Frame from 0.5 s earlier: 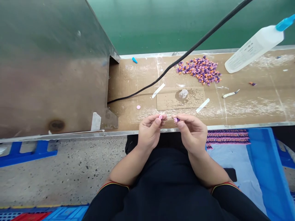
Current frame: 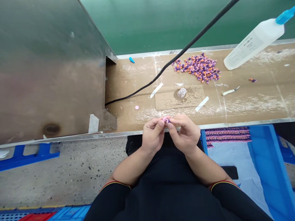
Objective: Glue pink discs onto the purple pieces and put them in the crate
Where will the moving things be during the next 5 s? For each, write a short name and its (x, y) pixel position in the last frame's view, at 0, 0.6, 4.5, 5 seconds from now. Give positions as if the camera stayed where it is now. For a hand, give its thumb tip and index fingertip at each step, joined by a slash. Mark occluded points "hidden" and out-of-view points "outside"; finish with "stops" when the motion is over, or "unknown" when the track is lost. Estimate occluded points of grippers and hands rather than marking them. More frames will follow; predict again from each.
pink disc: (165, 119) (168, 121) (214, 148) hidden
purple and orange piece: (168, 121) (169, 122) (215, 148) hidden
left hand: (164, 121)/(165, 119) (168, 127)/(169, 121) unknown
right hand: (169, 122)/(167, 122) (169, 124)/(168, 125) (214, 143)/(213, 145) (222, 144)/(220, 146)

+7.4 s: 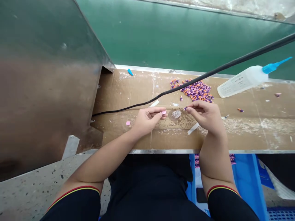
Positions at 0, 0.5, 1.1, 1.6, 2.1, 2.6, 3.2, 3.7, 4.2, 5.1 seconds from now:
pink disc: (164, 112) (165, 115) (164, 115) (165, 117) (162, 116) (162, 116) (163, 116) (165, 117) (166, 119) (175, 121)
purple and orange piece: (186, 109) (178, 113) (179, 113) (171, 123) (176, 122) (172, 121) (164, 117) (166, 118) (167, 120) (177, 122)
left hand: (166, 113)/(167, 110) (169, 116)/(169, 112) (168, 115)/(168, 112) (169, 118)/(167, 112) (166, 114)/(163, 115) (163, 114)/(162, 114) (164, 117)/(162, 116) (167, 119)/(166, 117) (168, 122)/(168, 120) (170, 127)/(173, 118)
right hand: (185, 109)/(184, 110) (180, 113)/(178, 115) (179, 113)/(178, 113) (173, 122)/(170, 122) (180, 123)/(177, 121) (172, 124)/(171, 119) (165, 120)/(163, 117) (167, 120)/(164, 119) (166, 122)/(164, 120) (178, 124)/(176, 121)

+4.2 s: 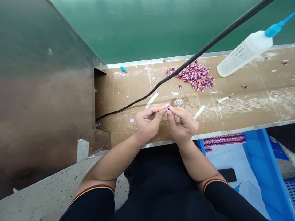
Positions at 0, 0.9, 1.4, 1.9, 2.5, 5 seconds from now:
pink disc: (167, 107) (177, 108) (193, 127) (238, 134) hidden hidden
purple and orange piece: (168, 108) (179, 109) (194, 127) (243, 135) hidden hidden
left hand: (170, 109)/(169, 108) (173, 114)/(174, 105) (171, 114)/(175, 106) (170, 111)/(173, 106) (172, 111)/(174, 106) (180, 111)/(182, 106)
right hand: (168, 111)/(166, 109) (181, 111)/(178, 108) (198, 126)/(189, 124) (232, 135)/(230, 132) (213, 148)/(213, 149) (224, 156)/(232, 152)

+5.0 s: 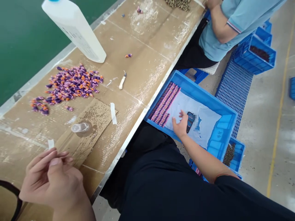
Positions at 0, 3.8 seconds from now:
right hand: (172, 117)/(175, 109) (103, 93)/(97, 89)

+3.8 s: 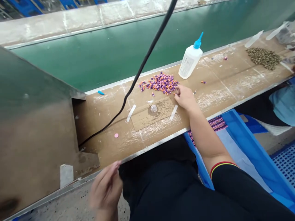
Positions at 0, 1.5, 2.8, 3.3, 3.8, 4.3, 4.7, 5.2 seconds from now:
pink disc: hidden (138, 115) (141, 117) (142, 117) (144, 117) (153, 117) (162, 127) (183, 119)
purple and orange piece: hidden (155, 106) (144, 118) (144, 118) (145, 118) (156, 117) (162, 126) (187, 118)
right hand: (176, 95)/(173, 90) (155, 107)/(154, 109) (145, 118)/(142, 117) (145, 118)/(142, 118) (146, 119)/(143, 119) (155, 118)/(152, 117) (166, 126)/(158, 126) (186, 121)/(185, 118)

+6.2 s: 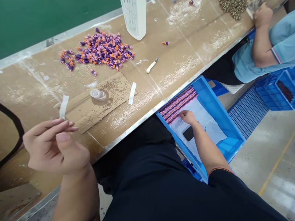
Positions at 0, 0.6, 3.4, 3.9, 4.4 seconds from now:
right hand: (181, 115)/(178, 115) (193, 127)/(202, 128) unknown

